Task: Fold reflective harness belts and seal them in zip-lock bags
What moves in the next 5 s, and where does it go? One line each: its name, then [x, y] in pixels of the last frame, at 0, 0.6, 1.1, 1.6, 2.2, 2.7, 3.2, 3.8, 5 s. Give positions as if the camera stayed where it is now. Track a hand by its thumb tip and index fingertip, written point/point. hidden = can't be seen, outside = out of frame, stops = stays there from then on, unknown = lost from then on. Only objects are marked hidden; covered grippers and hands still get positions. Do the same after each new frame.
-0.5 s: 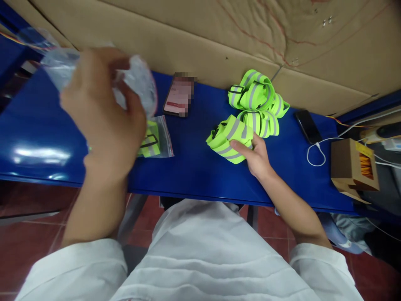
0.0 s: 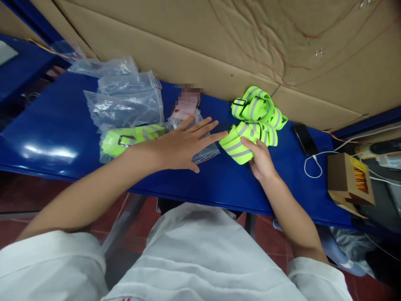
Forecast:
neon reflective harness belt: [241, 143] [254, 148] [240, 156] [236, 158] [237, 156] [234, 155] [237, 156] [236, 159] [227, 158]
left hand: [202, 167]/[225, 134] [210, 171]/[230, 146] [227, 169]/[234, 131] [218, 171]/[232, 135] [219, 163]/[234, 133] [217, 161]/[240, 140] [227, 167]/[252, 146] [227, 167]/[248, 147] [226, 162]/[244, 147]
right hand: [240, 138]/[239, 134] [257, 142]/[254, 139] [237, 154]/[234, 145] [234, 158]/[232, 151] [236, 155]/[235, 149] [228, 154]/[231, 152] [232, 155]/[236, 157] [244, 171]/[235, 152] [227, 156]/[230, 149]

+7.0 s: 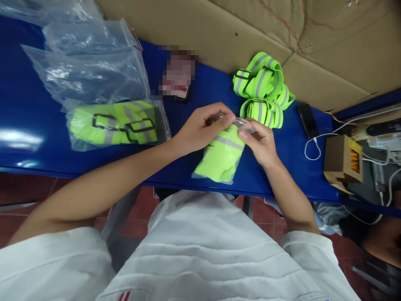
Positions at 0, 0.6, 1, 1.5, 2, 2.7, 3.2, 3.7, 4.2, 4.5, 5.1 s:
clear zip-lock bag: [222, 151] [220, 164] [221, 156] [219, 154] [220, 157] [219, 156] [217, 162] stops
neon reflective harness belt: [222, 154] [220, 166] [221, 158] [219, 157] [219, 160] [219, 158] [217, 164] [217, 160] stops
left hand: [237, 116]/[232, 121] [233, 138]/[228, 140] [233, 126]/[226, 132] [227, 126]/[228, 124] [229, 127]/[223, 133] [229, 127]/[228, 127] [226, 134]/[221, 139] [226, 130]/[222, 132] [225, 133]/[223, 134] [226, 131]/[224, 134] [228, 131]/[224, 133]
right hand: [238, 133]/[236, 129] [235, 143]/[231, 145] [236, 129]/[237, 136] [239, 126]/[242, 141] [238, 124]/[234, 128] [240, 129]/[240, 131] [232, 134]/[233, 130] [236, 131]/[238, 136] stops

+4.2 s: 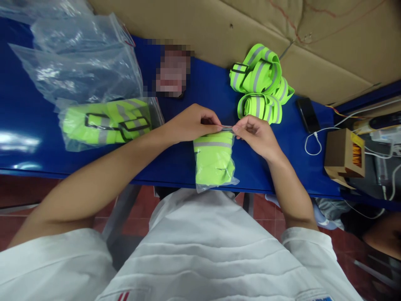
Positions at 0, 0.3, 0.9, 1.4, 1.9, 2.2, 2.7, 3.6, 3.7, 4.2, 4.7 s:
clear zip-lock bag: [214, 158] [215, 157] [215, 157] [215, 157] [216, 158] [216, 158] [223, 154] [228, 151] [230, 149] [237, 143] [232, 144]
neon reflective harness belt: [214, 159] [215, 158] [215, 157] [215, 157] [216, 160] [216, 159] [223, 156] [228, 154] [230, 152] [237, 146] [232, 148]
left hand: [223, 130]/[221, 131] [224, 128]/[222, 131] [226, 127]/[222, 130] [224, 127]/[222, 130] [226, 130]/[223, 132] [227, 129]/[225, 131] [225, 125]/[222, 129] [227, 124]/[225, 127] [226, 121]/[223, 123] [226, 117]/[218, 120] [226, 114]/[224, 118]
right hand: [232, 128]/[236, 131] [233, 127]/[236, 131] [233, 128]/[237, 131] [234, 128]/[236, 132] [231, 129]/[232, 133] [231, 129]/[231, 131] [238, 123]/[240, 127] [240, 122]/[241, 126] [244, 117]/[244, 123] [257, 111]/[253, 118] [251, 113]/[250, 122]

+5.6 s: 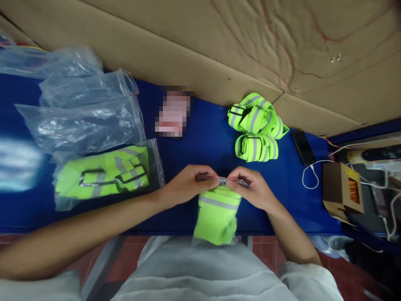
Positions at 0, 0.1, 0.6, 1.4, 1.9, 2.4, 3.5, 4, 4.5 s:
clear zip-lock bag: [218, 212] [218, 212] [215, 212] [214, 219] [215, 214] [216, 211] [200, 176] [160, 158] [90, 127]
neon reflective harness belt: [218, 214] [218, 215] [215, 214] [214, 220] [215, 216] [216, 211] [199, 179] [161, 160] [94, 128]
neon reflective harness belt: [256, 148] [256, 148] [256, 148] [256, 148] [256, 148] [256, 148] [255, 148] [242, 166] [245, 171]
left hand: [224, 182]/[220, 184] [223, 182]/[219, 185] [221, 181]/[216, 186] [220, 186]/[219, 190] [219, 184]/[218, 189] [218, 179]/[222, 185] [191, 151]/[189, 161] unknown
right hand: [226, 184]/[229, 186] [226, 183]/[228, 186] [225, 182]/[227, 185] [222, 188]/[223, 189] [220, 188]/[220, 184] [223, 186]/[223, 186] [260, 154]/[260, 141] [249, 167]/[248, 152] [260, 157]/[255, 160]

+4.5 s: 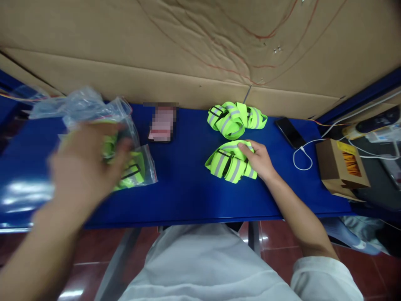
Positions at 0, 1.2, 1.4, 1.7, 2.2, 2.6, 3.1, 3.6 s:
neon reflective harness belt: [97, 140] [90, 148] stops
neon reflective harness belt: [232, 162] [233, 156] [228, 162] [229, 161] [234, 162] [240, 157] [240, 162] [239, 157]
left hand: [157, 160]/[156, 142] [213, 196]/[218, 180] [198, 214]/[197, 195] [209, 198]/[210, 185] [197, 203]/[193, 199] [174, 193]/[190, 194] [188, 178]/[194, 181] [203, 173]/[209, 160]
right hand: [238, 144]/[237, 150] [256, 132]/[251, 135] [260, 130]/[255, 133] [257, 131]/[254, 134] [274, 126]/[270, 128] [287, 123]/[285, 125] [254, 153]/[247, 136] [222, 177]/[214, 158]

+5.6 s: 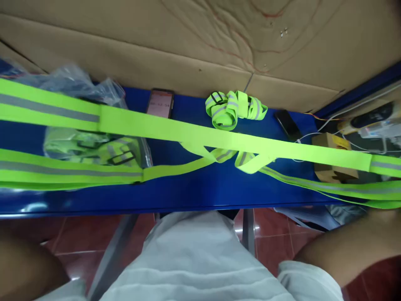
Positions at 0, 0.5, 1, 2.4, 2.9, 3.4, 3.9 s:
neon reflective harness belt: hidden hidden [223, 180] [219, 173] [217, 174] [220, 169] [216, 166]

